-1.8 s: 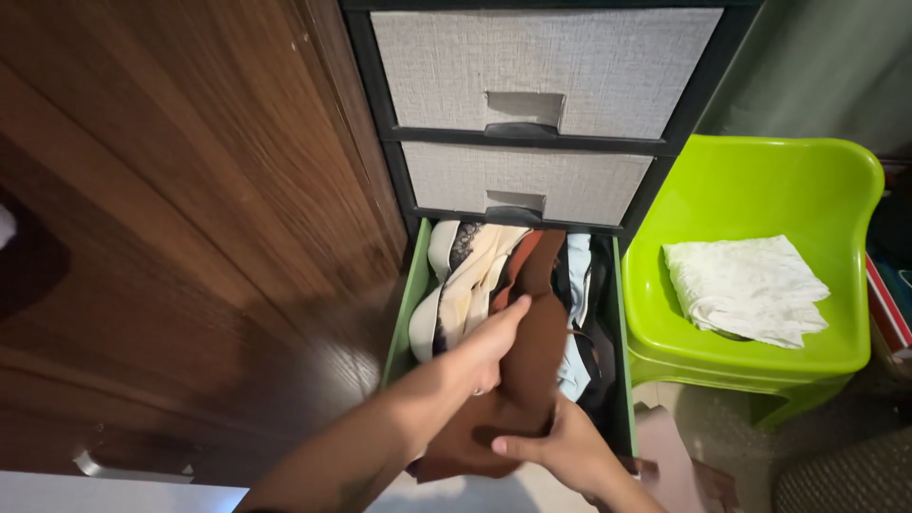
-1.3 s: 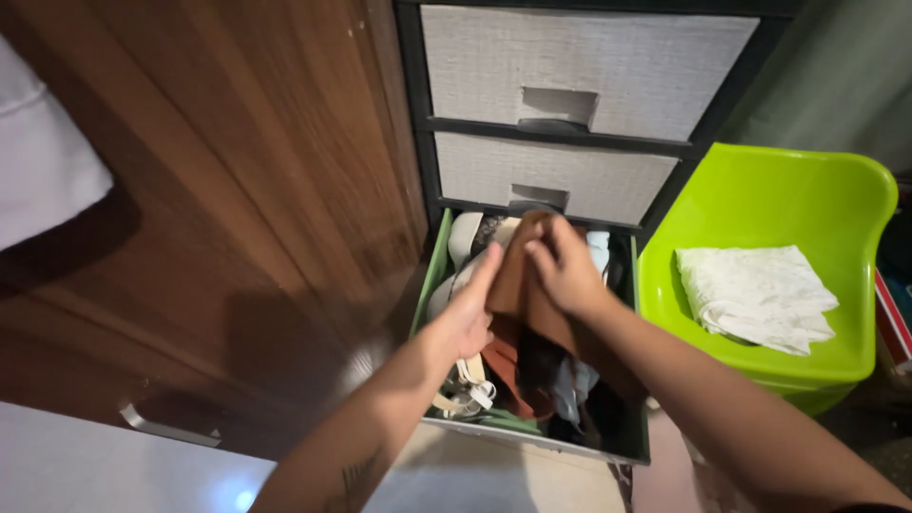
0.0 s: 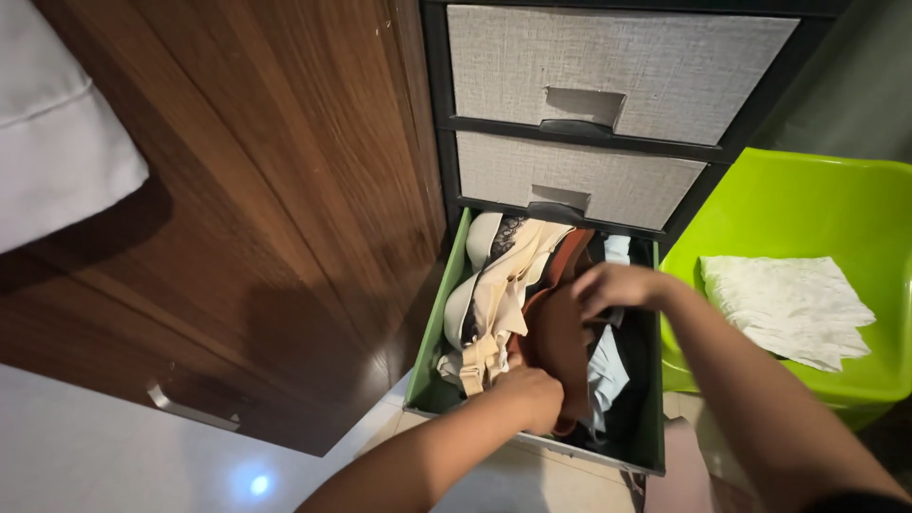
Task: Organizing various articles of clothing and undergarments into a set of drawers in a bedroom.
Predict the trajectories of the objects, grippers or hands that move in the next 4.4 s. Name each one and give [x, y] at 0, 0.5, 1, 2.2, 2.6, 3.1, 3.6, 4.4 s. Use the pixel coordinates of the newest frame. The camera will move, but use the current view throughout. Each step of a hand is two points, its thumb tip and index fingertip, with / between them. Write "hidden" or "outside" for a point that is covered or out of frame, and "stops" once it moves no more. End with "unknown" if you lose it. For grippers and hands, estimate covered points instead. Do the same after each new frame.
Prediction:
dark brown bra: [564, 325] [579, 332] [582, 327] [571, 344] [556, 341] [565, 324] [570, 323] [579, 321]
cream bras with black lace: [496, 292] [489, 289] [490, 280] [487, 279] [480, 278] [492, 282] [502, 282] [508, 273]
rust-orange bra: [536, 302] [536, 302] [535, 298] [531, 303] [516, 300] [567, 279] stops
left hand: [540, 419]/[540, 413] [506, 425]/[500, 387] [525, 351]/[530, 342] [517, 303]/[504, 307] [508, 331]/[501, 313] [532, 326]/[525, 293] [569, 323]/[571, 292] [563, 328]/[546, 293]
right hand: [587, 314]/[573, 304] [550, 392]/[546, 356] [573, 401]/[571, 375] [536, 346]/[529, 329] [550, 288]/[552, 287] [562, 276]/[567, 261] [573, 279]/[565, 243] [577, 269]/[573, 237]

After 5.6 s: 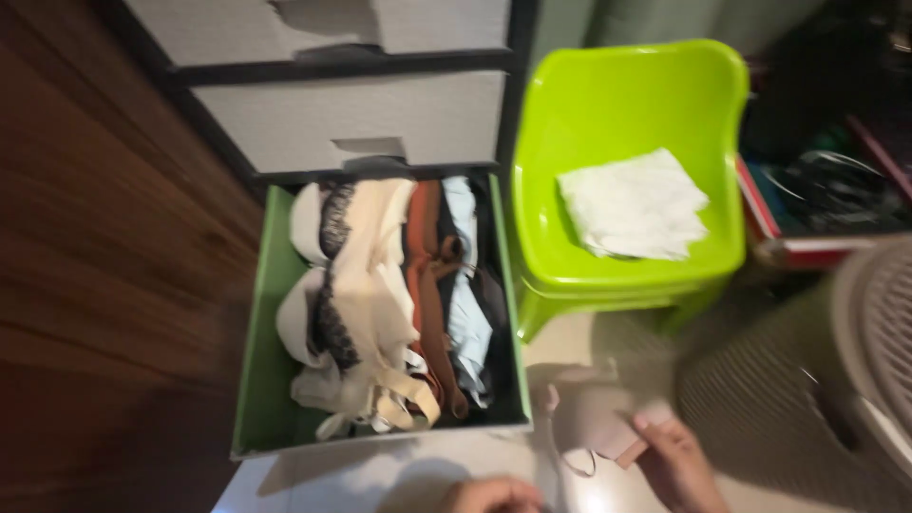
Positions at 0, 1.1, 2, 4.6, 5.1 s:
pale pink bra: [598, 420] [564, 379] [633, 341] hidden hidden
cream bras with black lace: [356, 292] [356, 292] [350, 291] [341, 303] [354, 291]
left hand: [525, 507]/[533, 503] [676, 435]/[687, 336] [388, 288]/[436, 248] [365, 273]/[376, 243] [374, 284]/[379, 272]
right hand: [641, 422]/[637, 429] [656, 396]/[715, 362] [729, 310]/[677, 298] unknown

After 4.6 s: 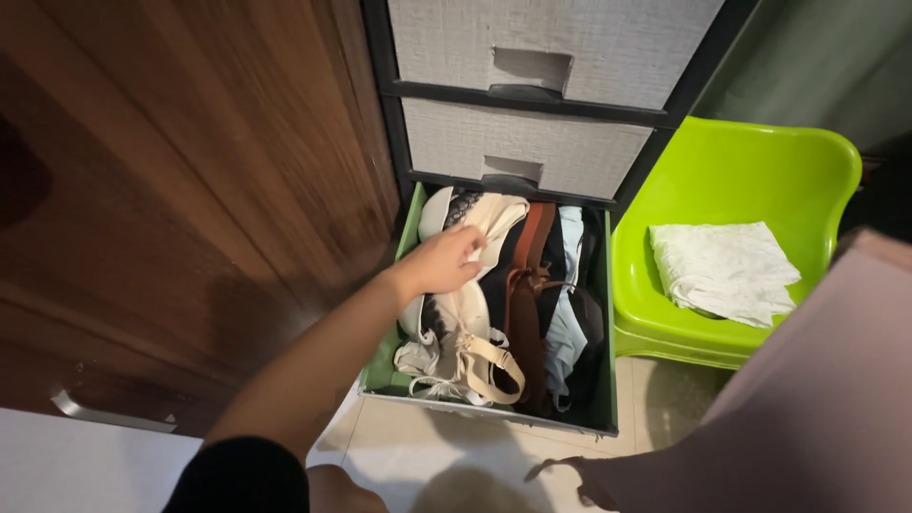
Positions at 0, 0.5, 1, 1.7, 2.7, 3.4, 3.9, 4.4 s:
pale pink bra: hidden hidden [800, 371] [504, 296] [519, 320] [499, 321] [484, 325] [501, 311]
cream bras with black lace: [463, 292] [465, 286] [461, 287] [452, 227] [460, 220] [441, 238] [439, 221] [435, 251]
left hand: [476, 273]/[489, 250] [474, 285]/[478, 276] [479, 293]/[473, 287] [469, 271]/[479, 241] [517, 230]/[510, 234] [500, 216]/[507, 231] [485, 205]/[496, 214] [499, 202]/[494, 200]

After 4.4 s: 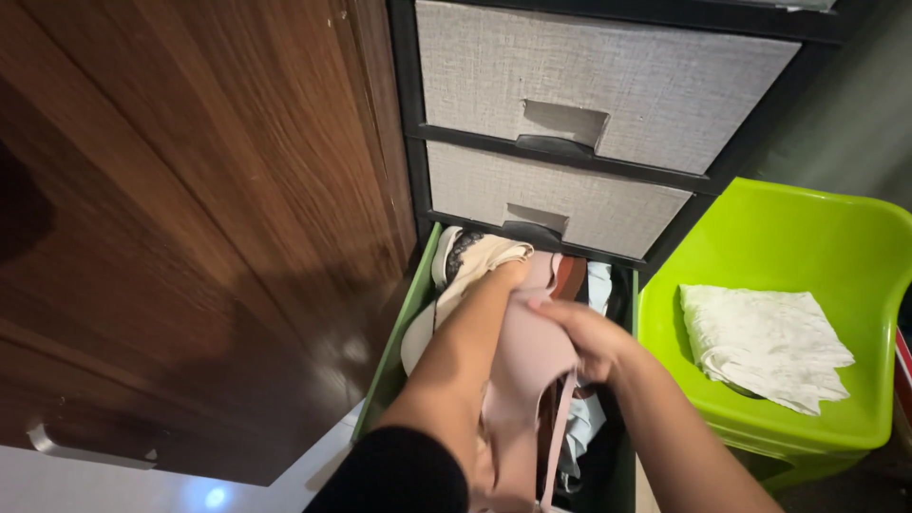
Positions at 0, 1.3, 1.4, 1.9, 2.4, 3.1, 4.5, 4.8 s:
pale pink bra: [524, 368] [488, 351] [488, 350] [518, 335] [511, 373] [549, 353] [554, 296] [554, 296]
cream bras with black lace: [459, 292] [411, 369] [414, 357] [438, 339] [440, 356] [472, 346] [480, 363] [487, 348]
left hand: [530, 246]/[524, 243] [447, 438]/[441, 426] [441, 426]/[441, 418] [440, 423]/[439, 420] [459, 461]/[441, 436] [464, 377]/[461, 331] [531, 396]/[511, 345] [569, 434]/[557, 367]
right hand: [529, 306]/[516, 316] [474, 359]/[469, 351] [482, 392]/[472, 380] [531, 380]/[516, 364] [536, 457]/[496, 397] [492, 384]/[500, 354] [562, 303]/[569, 290] [542, 284]/[554, 252]

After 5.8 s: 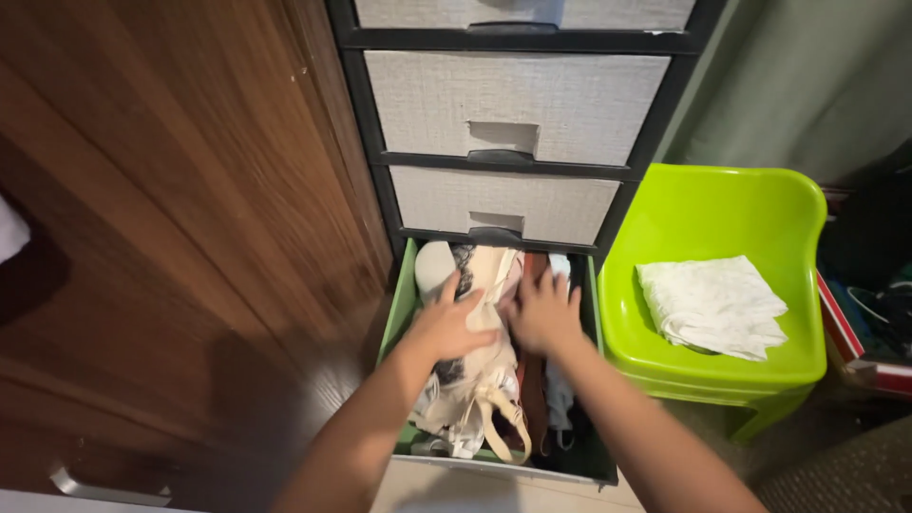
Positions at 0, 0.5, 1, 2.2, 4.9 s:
cream bras with black lace: [470, 335] [521, 314] [521, 314] [521, 314] hidden
green drawer with gray front: [496, 359] [494, 364] [486, 312] [498, 281] hidden
left hand: [498, 343]/[482, 289] [533, 345]/[495, 275] [509, 297]/[490, 258] [499, 302]/[507, 267] unknown
right hand: [500, 311]/[518, 285] [490, 477]/[483, 406] [485, 375]/[490, 313] [641, 325]/[648, 317] unknown

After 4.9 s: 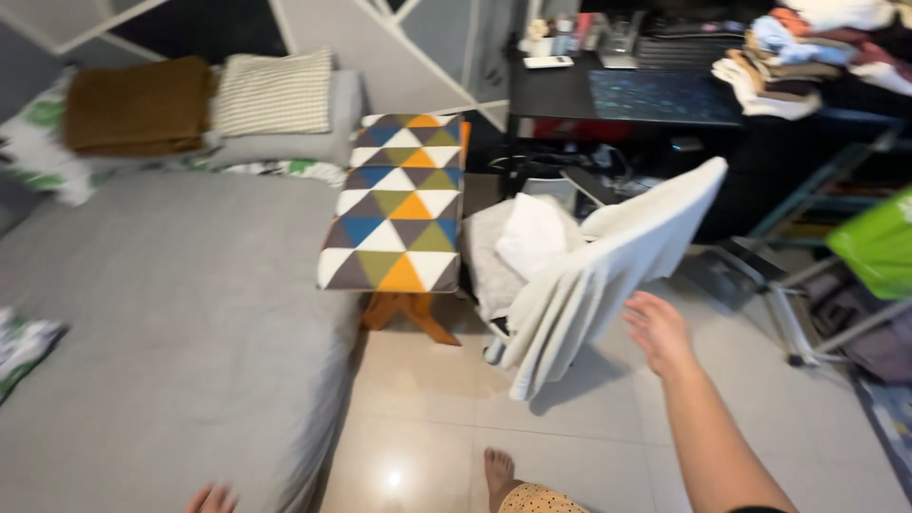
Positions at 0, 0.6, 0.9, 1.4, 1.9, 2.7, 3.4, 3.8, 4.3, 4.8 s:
office chair draped with a cream towel: [570, 278] [579, 249] [602, 264] [649, 294] stops
small white garment: [533, 235] [533, 235] [533, 235] [564, 258] [563, 243] [521, 158] [399, 202] [399, 213] [397, 210] [397, 202]
right hand: [637, 301]/[633, 293] [643, 220]/[643, 223] [694, 231]/[693, 234] [747, 241]/[785, 226] [586, 259]/[577, 274] [567, 135]/[578, 121] [433, 237]/[452, 242] [420, 221]/[419, 238] [429, 230]/[443, 215] [410, 231]/[420, 232]

